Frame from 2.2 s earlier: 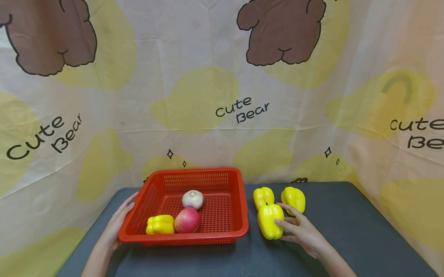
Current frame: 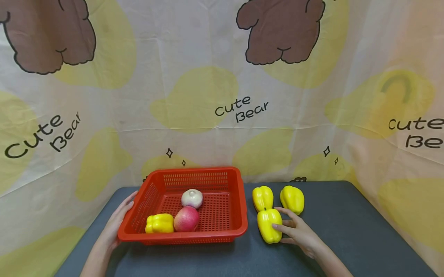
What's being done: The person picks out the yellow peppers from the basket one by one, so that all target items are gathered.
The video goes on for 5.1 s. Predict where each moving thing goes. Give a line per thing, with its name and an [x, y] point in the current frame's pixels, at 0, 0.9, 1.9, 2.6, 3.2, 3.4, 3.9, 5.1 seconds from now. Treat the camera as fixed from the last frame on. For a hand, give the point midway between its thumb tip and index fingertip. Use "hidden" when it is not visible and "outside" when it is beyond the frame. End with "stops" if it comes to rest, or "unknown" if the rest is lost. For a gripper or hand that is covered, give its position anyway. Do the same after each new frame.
right hand: [270, 216] [270, 216] [277, 218] [280, 214] [279, 214] [276, 214] [264, 210] [232, 193]

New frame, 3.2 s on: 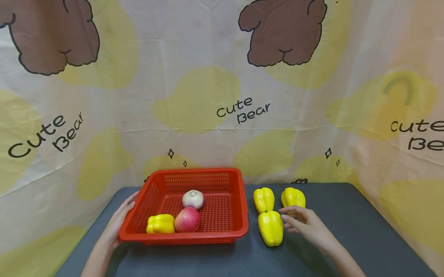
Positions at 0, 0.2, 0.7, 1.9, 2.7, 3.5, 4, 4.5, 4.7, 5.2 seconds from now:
right hand: [280, 216] [277, 215] [265, 211] [233, 194] [208, 189] [188, 193] [177, 195] [167, 200] [164, 201] [159, 203]

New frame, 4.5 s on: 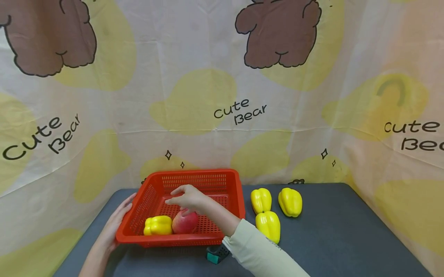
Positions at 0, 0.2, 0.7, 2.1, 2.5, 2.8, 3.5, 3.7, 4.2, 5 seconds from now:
right hand: [165, 201] [162, 202] [157, 204] [150, 216] [147, 218] [146, 220] [145, 218] [145, 216] [146, 214] [151, 213]

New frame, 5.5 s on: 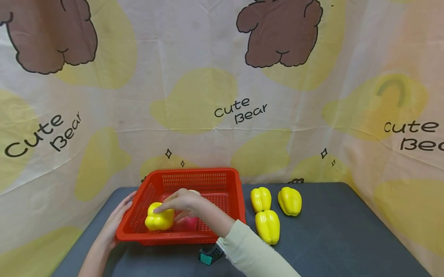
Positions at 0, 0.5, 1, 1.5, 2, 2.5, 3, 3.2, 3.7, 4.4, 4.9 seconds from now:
yellow bell pepper: [160, 216] [164, 212] [165, 209] [169, 208] [172, 207] [178, 206] [181, 203] [183, 204] [188, 203] [197, 202] [205, 201]
right hand: [155, 209] [159, 206] [161, 203] [166, 202] [170, 202] [176, 201] [180, 197] [181, 198] [188, 193] [198, 192] [206, 191]

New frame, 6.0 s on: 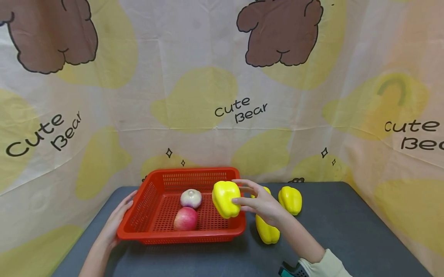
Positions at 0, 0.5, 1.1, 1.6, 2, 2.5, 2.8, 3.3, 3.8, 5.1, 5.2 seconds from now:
yellow bell pepper: [226, 199] [236, 200] [250, 200] [260, 200] [268, 202] [279, 205] [284, 207] [289, 210] [296, 212] [299, 224] [300, 225]
right hand: [230, 190] [239, 191] [253, 192] [264, 193] [272, 194] [282, 198] [287, 200] [294, 203] [300, 207] [304, 218] [304, 219]

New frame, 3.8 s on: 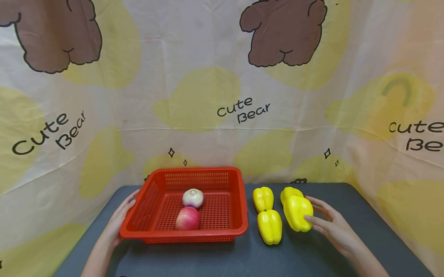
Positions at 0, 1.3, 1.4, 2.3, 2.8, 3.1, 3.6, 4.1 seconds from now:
yellow bell pepper: [298, 213] [302, 225] stops
right hand: [302, 208] [307, 219] [307, 220] [306, 222] [306, 222] [307, 222] [310, 221] [313, 218]

